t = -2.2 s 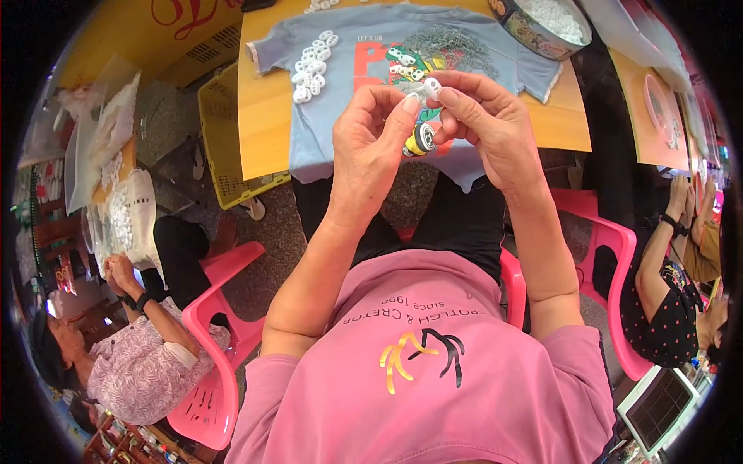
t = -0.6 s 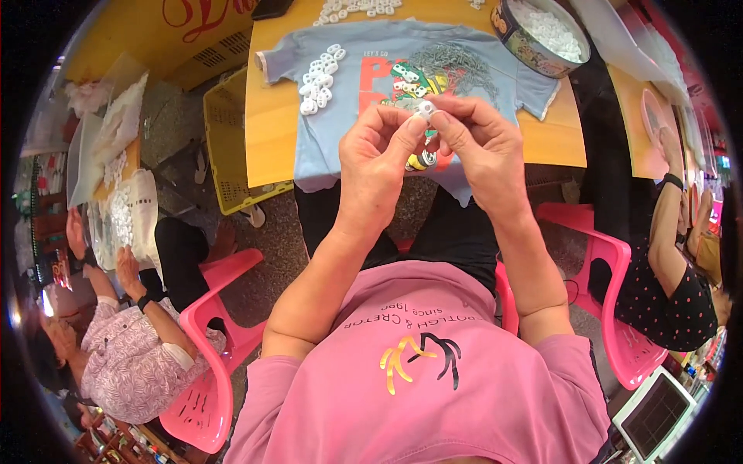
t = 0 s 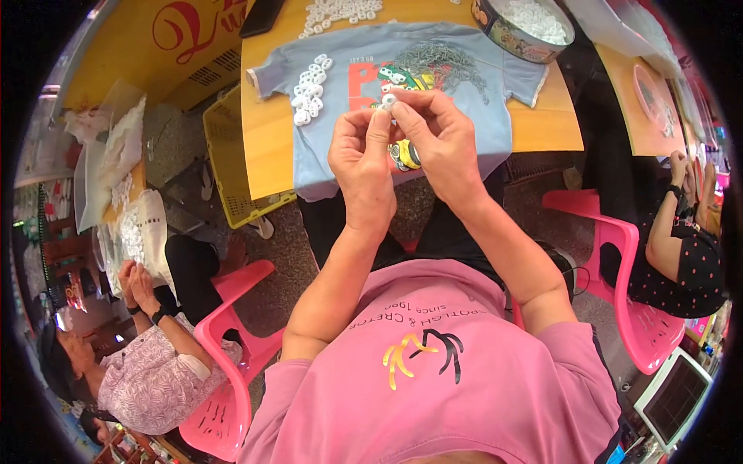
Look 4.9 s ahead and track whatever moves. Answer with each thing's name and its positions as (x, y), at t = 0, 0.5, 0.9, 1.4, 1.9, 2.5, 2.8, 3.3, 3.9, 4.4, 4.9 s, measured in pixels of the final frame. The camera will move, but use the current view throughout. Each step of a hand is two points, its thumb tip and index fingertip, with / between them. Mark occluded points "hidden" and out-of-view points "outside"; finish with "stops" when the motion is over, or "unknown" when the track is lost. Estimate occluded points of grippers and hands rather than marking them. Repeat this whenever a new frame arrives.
white plastic cord lock shell: (389, 102) (403, 105) (412, 100) (411, 102) (403, 108) (400, 109) (398, 112) (404, 120) (376, 140) (221, 138) hidden
left hand: (384, 114)/(383, 115) (394, 116)/(390, 119) (393, 114)/(388, 116) (394, 116)/(390, 117) (393, 116)/(390, 118) (394, 119)/(393, 120) (393, 121)/(392, 124) (391, 123)/(402, 107) (382, 148)/(408, 139) (234, 133)/(225, 123) (279, 139)/(261, 122)
right hand: (402, 108)/(397, 94) (414, 107)/(402, 91) (419, 104)/(410, 91) (421, 106)/(408, 92) (414, 110)/(400, 96) (411, 115)/(401, 101) (409, 116)/(401, 102) (419, 117)/(406, 88) (398, 141)/(396, 94) (422, 85)/(421, 81) (389, 69)/(396, 66)

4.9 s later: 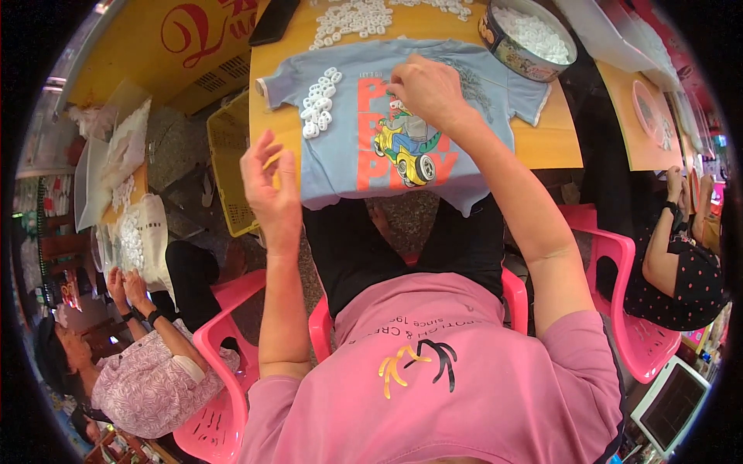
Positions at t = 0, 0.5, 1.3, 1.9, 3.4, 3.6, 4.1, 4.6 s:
small white plastic insert: hidden (396, 105) (405, 141) (377, 134) (367, 131) (383, 129) (409, 134) (409, 136)
left hand: (287, 152)/(268, 134) (386, 141)/(385, 122) (403, 149)/(404, 136) (377, 138)/(379, 133) (364, 134)/(366, 131) (381, 135)/(380, 132) (408, 141)/(405, 138) (407, 144)/(405, 141)
right hand: (395, 85)/(402, 82) (403, 113)/(401, 110) (393, 76)/(393, 70) (369, 78)/(373, 71) (389, 107)/(381, 99) (404, 121)/(395, 119) (426, 125)/(417, 129) (427, 128)/(416, 130)

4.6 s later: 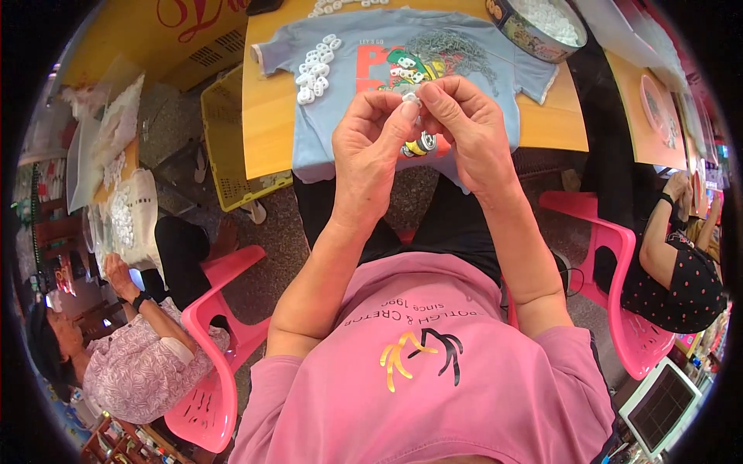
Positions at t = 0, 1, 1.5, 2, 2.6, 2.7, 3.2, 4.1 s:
small white plastic insert: (411, 99) (405, 108) (428, 121) (370, 108) (321, 120) (321, 118) (356, 106) (399, 96)
white plastic cord lock shell: hidden hidden hidden hidden (321, 83) (321, 83) (378, 81) (415, 84)
left hand: (410, 106)/(407, 104) (405, 111)/(403, 114) (426, 126)/(427, 127) (370, 115)/(374, 116) (319, 125)/(323, 125) (320, 122)/(323, 121) (357, 113)/(356, 103) (396, 102)/(397, 98)
right hand: (431, 90)/(419, 93) (418, 101)/(414, 105) (435, 122)/(445, 120) (382, 102)/(391, 111) (327, 93)/(329, 81) (334, 89)/(335, 79) (385, 86)/(381, 71) (432, 80)/(417, 75)

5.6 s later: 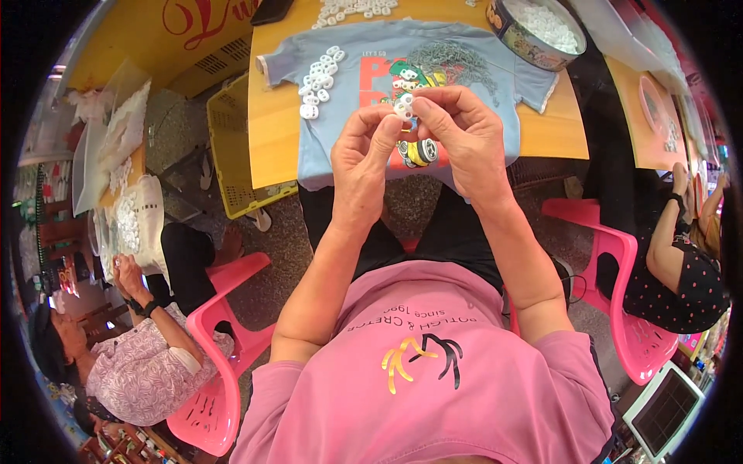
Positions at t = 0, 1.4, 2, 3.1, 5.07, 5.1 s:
white plastic cord lock shell: (406, 102) (379, 141) (389, 121) (400, 121) (422, 119) (422, 119)
left hand: (395, 120)/(399, 114) (379, 150)/(415, 132) (374, 128)/(382, 110) (391, 128)/(382, 126) (413, 136)/(413, 113) (414, 136)/(414, 113)
right hand: (419, 106)/(414, 96) (391, 145)/(399, 81) (401, 125)/(402, 89) (410, 131)/(405, 110) (433, 130)/(426, 107) (432, 130)/(425, 107)

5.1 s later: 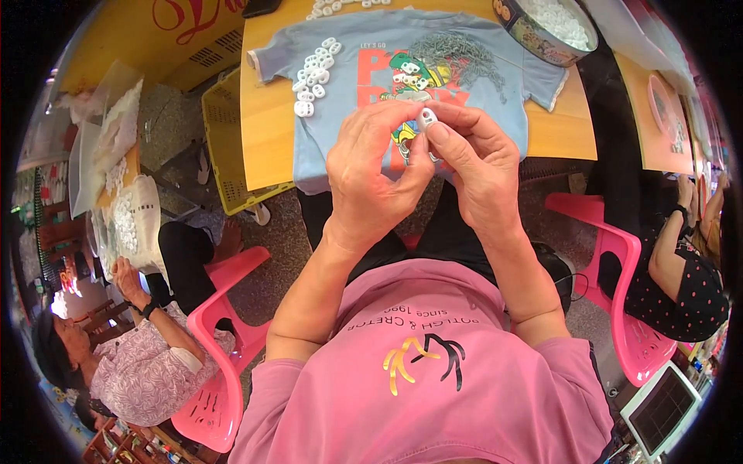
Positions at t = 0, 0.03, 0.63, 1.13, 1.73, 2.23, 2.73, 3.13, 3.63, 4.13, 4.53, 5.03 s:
white plastic cord lock shell: (427, 118) (427, 118) (431, 118) (456, 130) outside hidden hidden hidden hidden hidden hidden hidden
left hand: (417, 137)/(417, 112) (417, 137)/(418, 113) (420, 132)/(414, 114) (443, 147)/(438, 130) (379, 111)/(379, 98) (381, 113)/(383, 102) (383, 119)/(384, 113) (360, 126)/(365, 122) (373, 132)/(372, 127) stops
right hand: (438, 131)/(432, 105) (438, 131)/(431, 105) (438, 130)/(434, 108) (459, 137)/(472, 130) outside outside (378, 73)/(378, 67) (331, 90)/(330, 78) (418, 51)/(419, 44) (424, 69)/(428, 59) (427, 66)/(428, 56) (405, 68)/(403, 61)

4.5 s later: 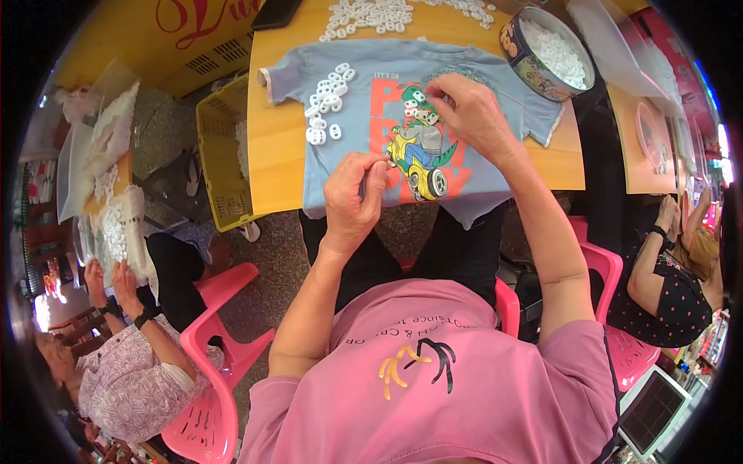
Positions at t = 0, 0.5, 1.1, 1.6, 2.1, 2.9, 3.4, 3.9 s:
small white plastic insert: hidden hidden (404, 151) (423, 173) (418, 157) (419, 168) (407, 140) (434, 152)
left hand: (382, 166)/(382, 163) (380, 163)/(380, 161) (395, 166)/(399, 153) (420, 181)/(417, 170) (417, 161)/(414, 157) (414, 172)/(412, 166) (405, 145)/(404, 140) (431, 160)/(430, 154)
right hand: (434, 100)/(436, 91) (413, 101)/(410, 94) (411, 152)/(404, 144) (436, 176)/(432, 167) (470, 134)/(469, 127) (455, 108)/(457, 105) (465, 114)/(456, 101) (469, 135)/(449, 127)

